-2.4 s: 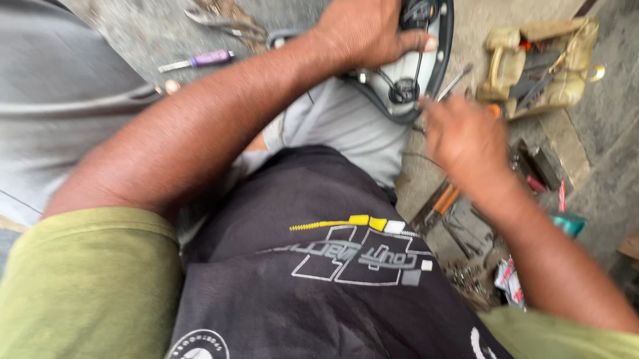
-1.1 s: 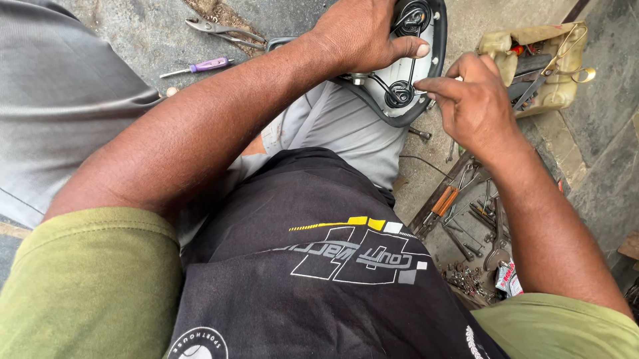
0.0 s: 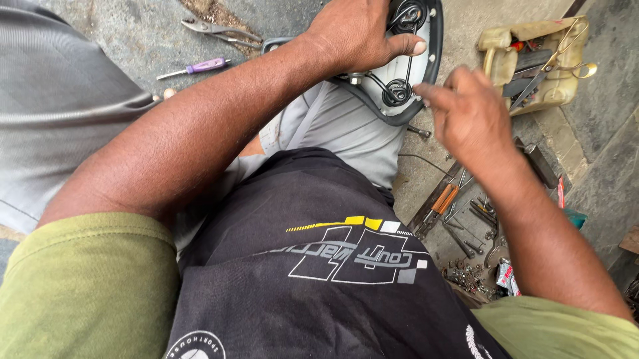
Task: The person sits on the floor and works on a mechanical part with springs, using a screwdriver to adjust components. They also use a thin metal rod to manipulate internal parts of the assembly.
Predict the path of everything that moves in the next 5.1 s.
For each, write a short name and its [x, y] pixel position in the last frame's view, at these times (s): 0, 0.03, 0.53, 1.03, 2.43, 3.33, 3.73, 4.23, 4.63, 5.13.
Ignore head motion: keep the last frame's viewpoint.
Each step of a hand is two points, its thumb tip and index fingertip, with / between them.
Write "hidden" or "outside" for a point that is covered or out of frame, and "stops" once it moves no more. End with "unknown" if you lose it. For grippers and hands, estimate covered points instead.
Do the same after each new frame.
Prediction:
small silver wrench: [425, 99] [425, 99] [424, 98] [412, 112] [425, 91] [421, 104] [422, 98] [427, 98] [416, 105] [423, 104]
right hand: [433, 96]/[418, 89] [430, 102]/[417, 93] [434, 103]/[424, 93] [410, 125]/[410, 108] [430, 92]/[421, 86] [430, 112]/[422, 97] [426, 102]/[419, 92] [435, 103]/[423, 91] [427, 116]/[419, 99] [438, 115]/[425, 99]

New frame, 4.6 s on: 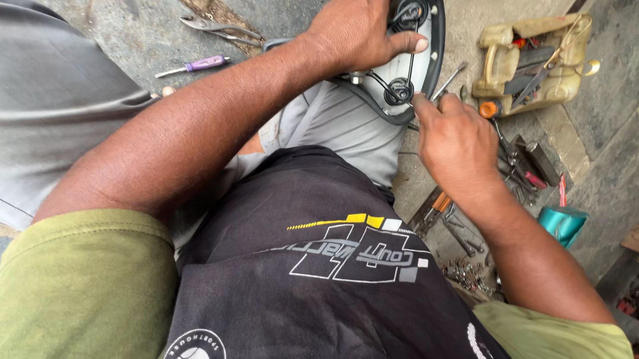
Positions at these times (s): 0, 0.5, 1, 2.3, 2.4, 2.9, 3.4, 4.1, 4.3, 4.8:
small silver wrench: [414, 107] [422, 106] hidden [432, 84] [430, 81] [423, 77] [397, 134] [424, 82] [434, 81] [431, 88]
right hand: [425, 118]/[417, 101] [436, 117]/[423, 101] [418, 122]/[414, 104] [444, 81]/[449, 76] [431, 79]/[441, 71] [423, 79]/[433, 67] [395, 125]/[392, 142] [438, 84]/[423, 83] [439, 87]/[432, 80] [434, 88]/[429, 82]

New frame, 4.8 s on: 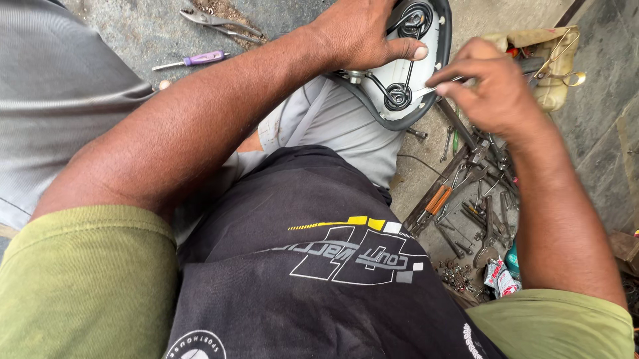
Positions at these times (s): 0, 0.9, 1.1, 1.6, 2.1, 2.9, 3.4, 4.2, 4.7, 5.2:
small silver wrench: [439, 87] [400, 114] [428, 102] [432, 97] [422, 103] [429, 93] hidden hidden [427, 97] [405, 121]
left hand: [419, 51]/outside [420, 48]/[395, 2] [418, 50]/outside [419, 51]/outside [421, 52]/outside [421, 51]/[402, 0] [422, 49]/[397, 1] stops
right hand: [442, 87]/[437, 81] [401, 140]/[402, 116] [440, 120]/[430, 107] [447, 99]/[431, 94] [431, 108]/[417, 98] [439, 94]/[425, 88] [421, 123]/[415, 107] [429, 115]/[418, 101] [436, 99]/[423, 93] [412, 131]/[411, 114]

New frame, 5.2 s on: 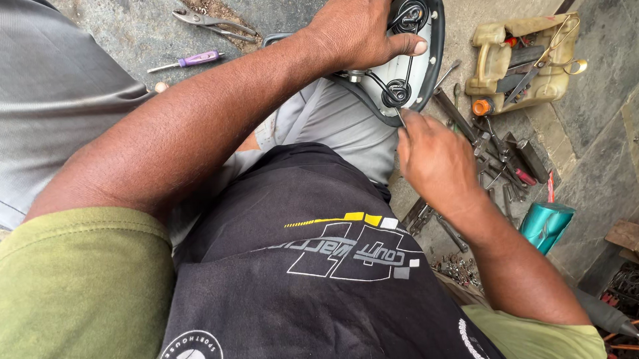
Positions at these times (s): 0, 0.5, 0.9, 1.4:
small silver wrench: [402, 120] [423, 90] [408, 116] [425, 93]
right hand: [409, 130]/[409, 112] [432, 90]/[418, 88] [412, 130]/[412, 112] [433, 97]/[421, 90]

